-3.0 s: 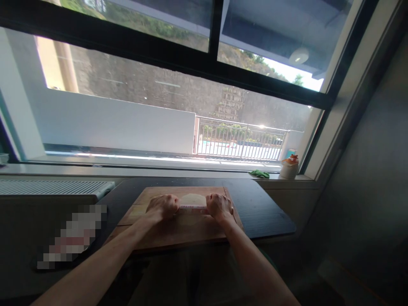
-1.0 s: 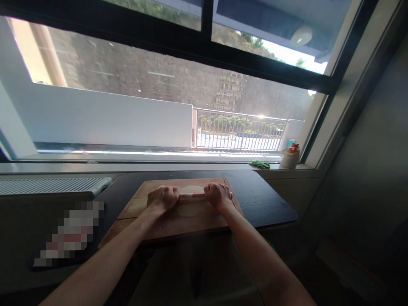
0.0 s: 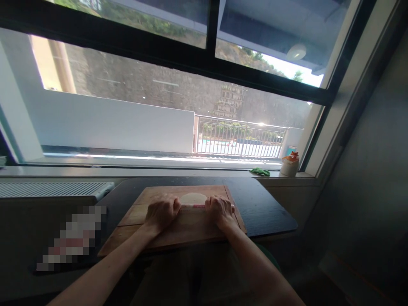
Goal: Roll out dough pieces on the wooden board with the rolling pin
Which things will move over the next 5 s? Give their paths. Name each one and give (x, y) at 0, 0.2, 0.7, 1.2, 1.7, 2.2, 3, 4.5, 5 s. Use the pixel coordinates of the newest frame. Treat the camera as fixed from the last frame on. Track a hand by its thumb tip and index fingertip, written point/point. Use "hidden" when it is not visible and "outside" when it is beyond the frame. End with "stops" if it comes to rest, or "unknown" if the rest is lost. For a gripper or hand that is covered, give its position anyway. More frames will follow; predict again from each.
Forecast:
left hand: (177, 200)/(174, 206) (177, 200)/(174, 204) (177, 200)/(175, 208) (177, 200)/(172, 206) (177, 200)/(175, 207) (176, 198)/(175, 207) (176, 197)/(174, 205) (181, 193)/(178, 193) (179, 201)/(176, 205)

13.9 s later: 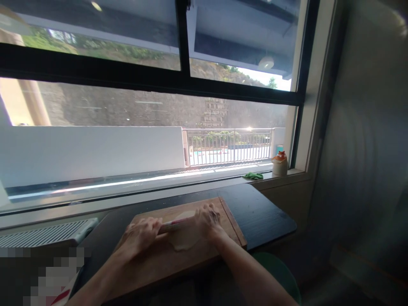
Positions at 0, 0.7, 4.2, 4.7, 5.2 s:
wooden rolling pin with red label: (177, 224) (175, 221) hidden (200, 236) (209, 226)

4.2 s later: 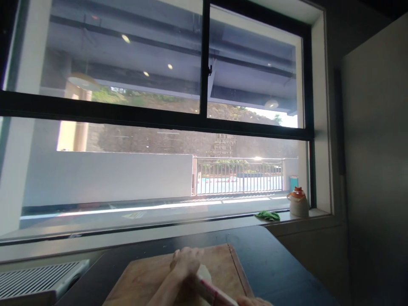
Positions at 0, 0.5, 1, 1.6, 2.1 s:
wooden rolling pin with red label: hidden outside (218, 293) outside (220, 295)

